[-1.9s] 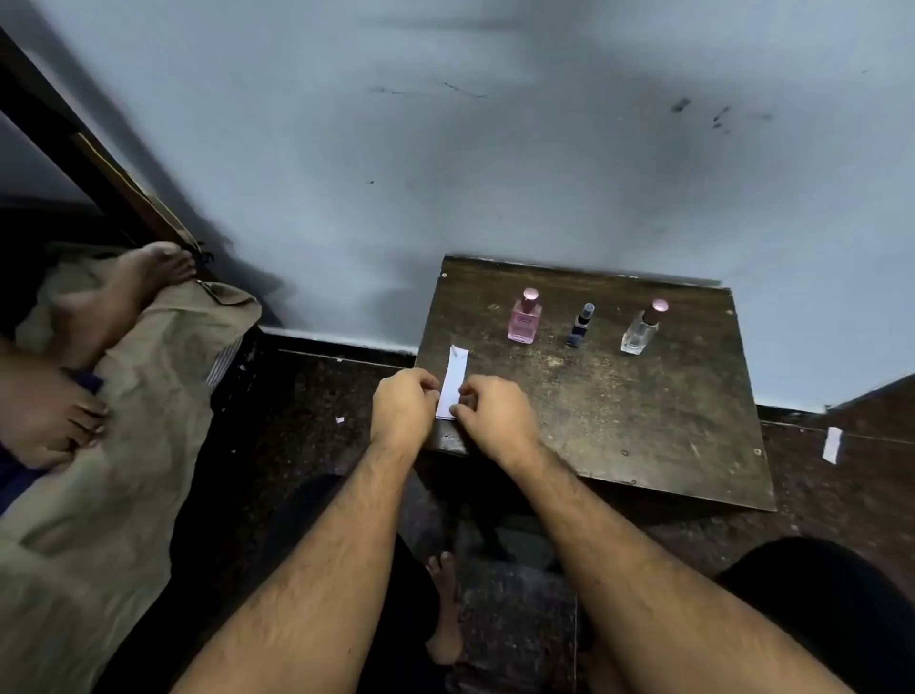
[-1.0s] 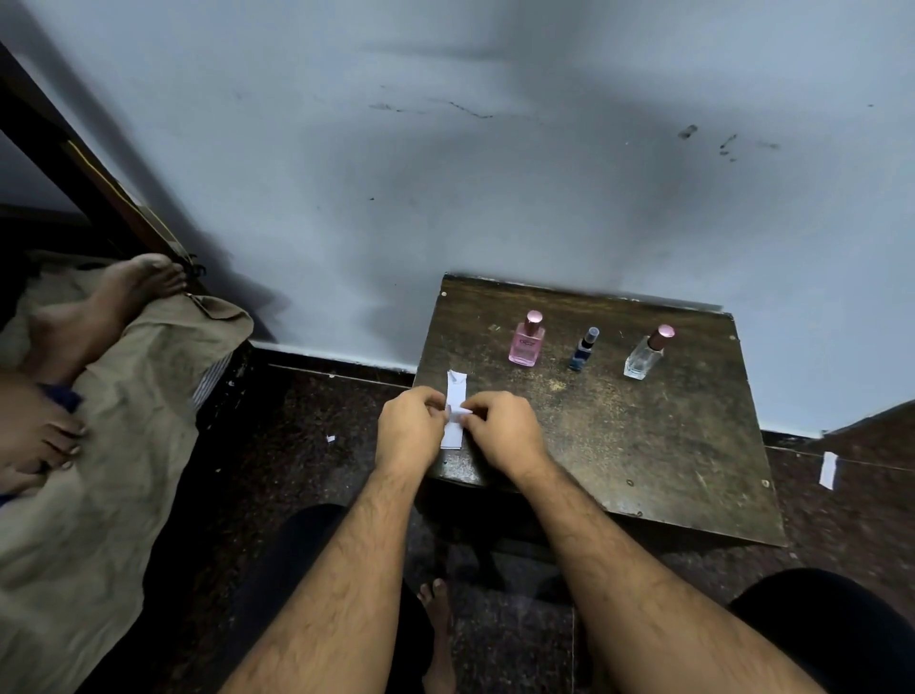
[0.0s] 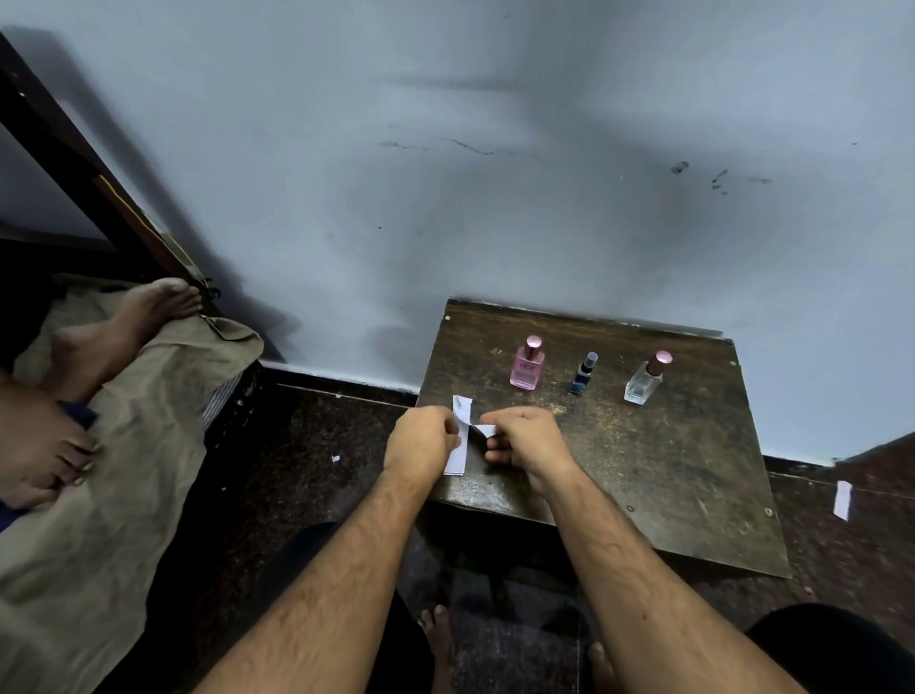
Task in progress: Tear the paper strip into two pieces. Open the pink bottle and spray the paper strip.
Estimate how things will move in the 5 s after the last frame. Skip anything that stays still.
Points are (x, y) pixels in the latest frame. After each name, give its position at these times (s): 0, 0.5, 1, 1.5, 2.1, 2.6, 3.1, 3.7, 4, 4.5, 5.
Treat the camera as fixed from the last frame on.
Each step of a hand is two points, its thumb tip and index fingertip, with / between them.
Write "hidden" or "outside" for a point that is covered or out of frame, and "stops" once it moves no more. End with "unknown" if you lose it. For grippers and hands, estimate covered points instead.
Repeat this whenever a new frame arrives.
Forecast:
white paper strip: (472, 424) (473, 389) (495, 389) (508, 413) (482, 416) (482, 403) (484, 372) (497, 364) (493, 345) (503, 358) (493, 360)
pink perfume bottle: (526, 369) (526, 369) (526, 369) (526, 369) (526, 369) (525, 368) (526, 406) (540, 420) (570, 411) stops
pink bottle cap: (532, 345) (532, 345) (532, 345) (532, 345) (532, 345) (533, 345) (514, 365) (515, 362) (507, 362) (513, 377) (510, 376)
left hand: (454, 437)/(455, 431) (456, 436)/(453, 438) (451, 430)/(454, 428) (509, 406)/(516, 423) (480, 411)/(486, 422) (485, 399)/(488, 396) (501, 371)/(490, 362) (515, 346)/(517, 361) (515, 362)/(507, 359) (522, 380)/(508, 365) (518, 387)/(499, 363)
right hand: (490, 424)/(480, 424) (492, 370)/(479, 375) (517, 400)/(508, 384) (531, 444)/(521, 429) (555, 405)/(559, 383) (529, 376)/(542, 351) (521, 398)/(520, 385) (533, 418)/(535, 402) (566, 411)/(569, 397) stops

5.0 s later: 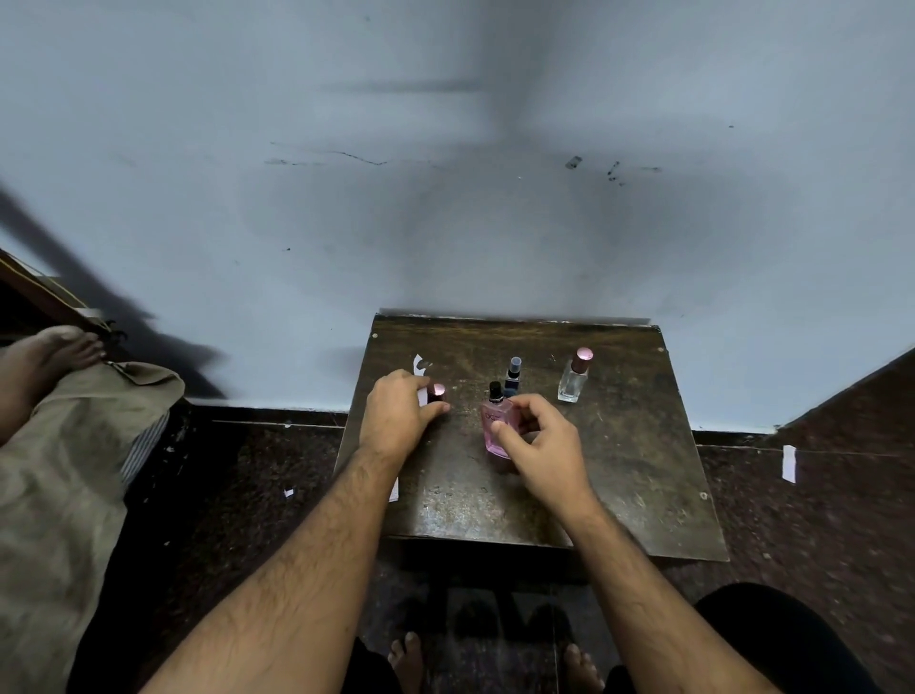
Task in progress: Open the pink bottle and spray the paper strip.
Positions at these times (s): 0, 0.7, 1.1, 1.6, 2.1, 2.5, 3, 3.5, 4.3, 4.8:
white paper strip: (420, 375) (423, 401) (423, 383) (469, 314) (475, 259) (492, 250) (500, 254) (476, 249) (439, 253) (368, 327)
pink perfume bottle: (499, 425) (517, 435) (580, 465) (694, 434) (808, 377) (813, 378) (835, 380) (894, 393) outside (670, 420)
left hand: (448, 401)/(428, 377) (422, 401)/(381, 369) (400, 370)/(405, 373) (423, 314)/(408, 323) (428, 277)/(408, 271) (444, 268)/(422, 260) (452, 268)/(436, 262) (422, 262)/(411, 256) (402, 276)/(377, 275) (342, 341)/(322, 342)
right hand: (495, 427)/(501, 411) (522, 414)/(513, 403) (550, 425)/(562, 394) (639, 368)/(640, 276) (654, 329)/(772, 66) (663, 323)/(745, 104) (687, 320)/(722, 169) (705, 316)/(775, 138) (723, 325)/(894, 135) (604, 364)/(639, 311)

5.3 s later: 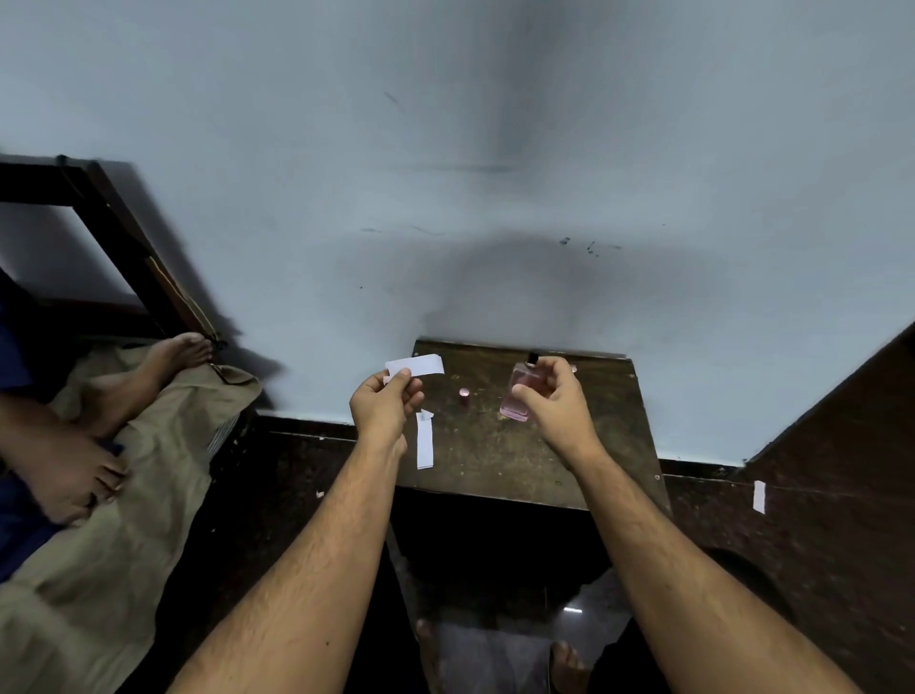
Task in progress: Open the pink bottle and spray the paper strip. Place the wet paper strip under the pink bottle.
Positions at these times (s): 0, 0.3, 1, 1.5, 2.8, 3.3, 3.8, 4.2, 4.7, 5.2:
white paper strip: (416, 366) (416, 391) (422, 400) (421, 402) (439, 406) (441, 406) (435, 404) (433, 402) (447, 407) (476, 391)
pink perfume bottle: (522, 392) (497, 399) (474, 401) (472, 402) (472, 402) (472, 402) (471, 401) (466, 384) stops
pink bottle cap: (463, 395) (463, 395) (463, 395) (463, 395) (478, 378) (477, 389) (475, 384) (469, 366) stops
left hand: (405, 372)/(397, 375) (404, 387)/(406, 390) (416, 397)/(419, 401) (416, 397)/(418, 402) (434, 401)/(439, 403) (436, 401)/(441, 401) (429, 401)/(434, 404) (428, 398)/(432, 398) (443, 399)/(444, 399) (472, 378)/(478, 373)
right hand: (515, 392)/(528, 367) (495, 402)/(504, 381) (478, 410)/(479, 392) (485, 362)/(477, 358) (479, 382)/(473, 374) (477, 393)/(472, 385) (475, 405)/(477, 389) (468, 388)/(471, 369) (458, 387)/(459, 388) (484, 374)/(487, 375)

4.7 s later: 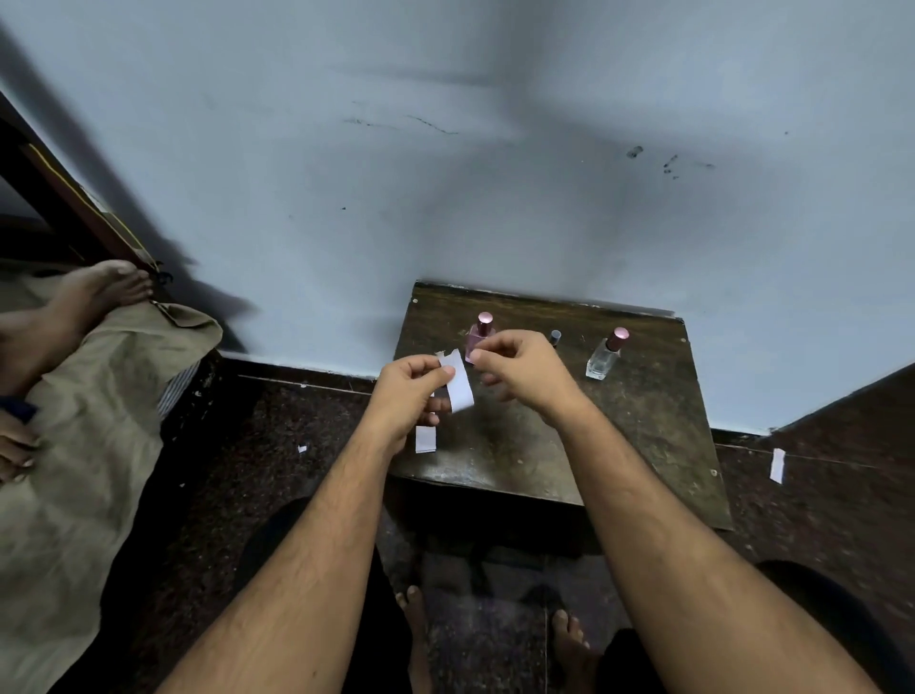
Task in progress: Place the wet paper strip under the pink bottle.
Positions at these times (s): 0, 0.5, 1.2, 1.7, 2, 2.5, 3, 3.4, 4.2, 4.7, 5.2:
white paper strip: (457, 381) (508, 372) (592, 321) (590, 345) (595, 355) (633, 283) (684, 222) (838, 107) (839, 201) (757, 206) (729, 273)
left hand: (453, 370)/(454, 370) (503, 355)/(511, 345) (554, 375)/(551, 359) (542, 378)/(535, 381) (539, 372)/(539, 386) (544, 287)/(545, 287) (481, 288)/(483, 293) (487, 308)/(472, 282) (506, 375)/(468, 304) (503, 355)/(473, 286) (507, 353)/(484, 293)
right hand: (474, 356)/(475, 356) (519, 347)/(525, 350) (624, 305)/(636, 308) (635, 334)/(619, 301) (668, 334)/(634, 327) (712, 283)/(686, 273) (765, 235)/(740, 199) (880, 170)/(882, 131) outside (830, 225)/(820, 208) (770, 256)/(745, 252)

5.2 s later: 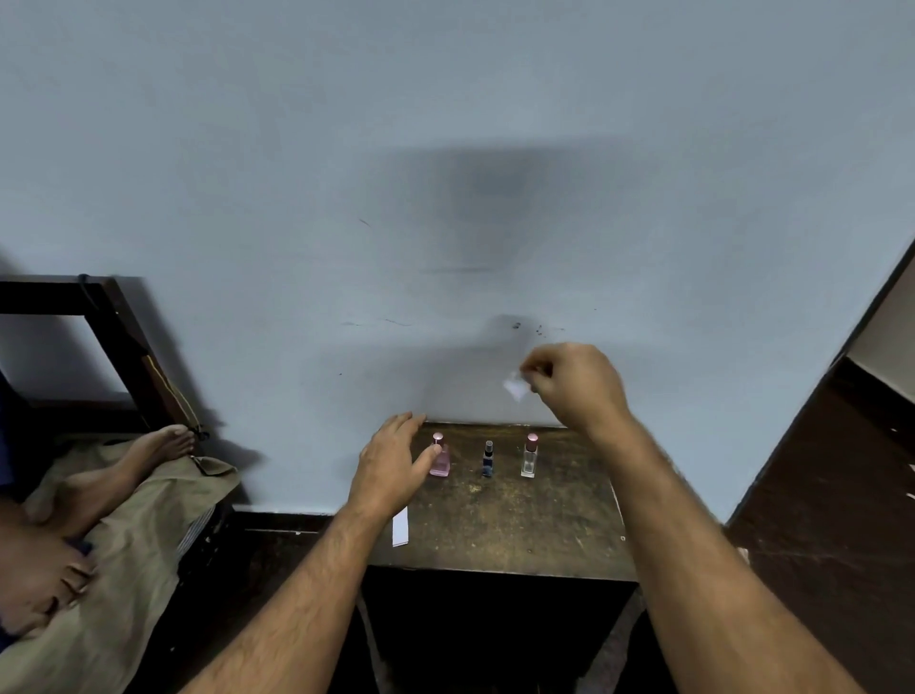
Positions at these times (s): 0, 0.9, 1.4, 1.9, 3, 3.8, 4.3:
white paper strip: (518, 384) (488, 396) (486, 437) (480, 452) (440, 489) (427, 494) (433, 495)
left hand: (433, 442)/(421, 411) (437, 444)/(427, 415) (427, 450)/(429, 437) (428, 464)/(442, 452) (433, 480)/(435, 481) (420, 487)/(420, 489) (427, 487)/(427, 489)
right hand: (530, 374)/(522, 374) (508, 387)/(502, 384) (504, 423)/(495, 421) (489, 442)/(493, 438) (445, 473)/(448, 470) (450, 461)/(452, 443) (447, 454)/(442, 447)

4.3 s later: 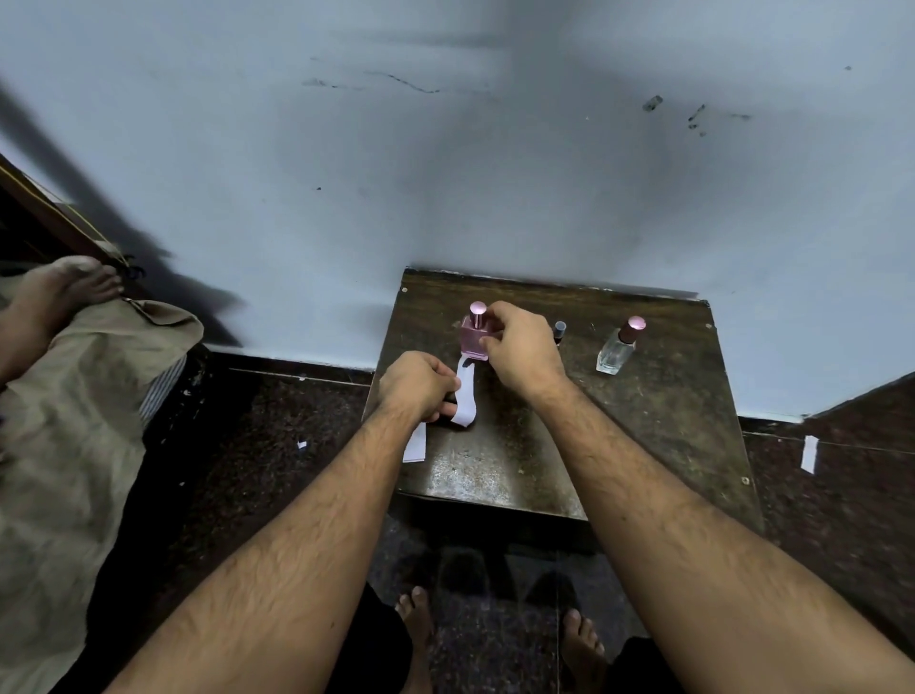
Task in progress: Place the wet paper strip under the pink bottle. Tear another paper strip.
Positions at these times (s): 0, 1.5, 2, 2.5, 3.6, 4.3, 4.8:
left hand: (456, 379)/(456, 382) (457, 377)/(461, 362) (457, 372)/(463, 367) (460, 376)/(463, 369) (431, 391)/(433, 377) (391, 452)/(399, 438) (392, 451)/(396, 435)
right hand: (490, 336)/(482, 323) (494, 349)/(491, 332) (494, 349)/(487, 331) (487, 347)/(481, 328) (516, 388)/(509, 380) (465, 443)/(456, 437) (415, 445)/(423, 433)

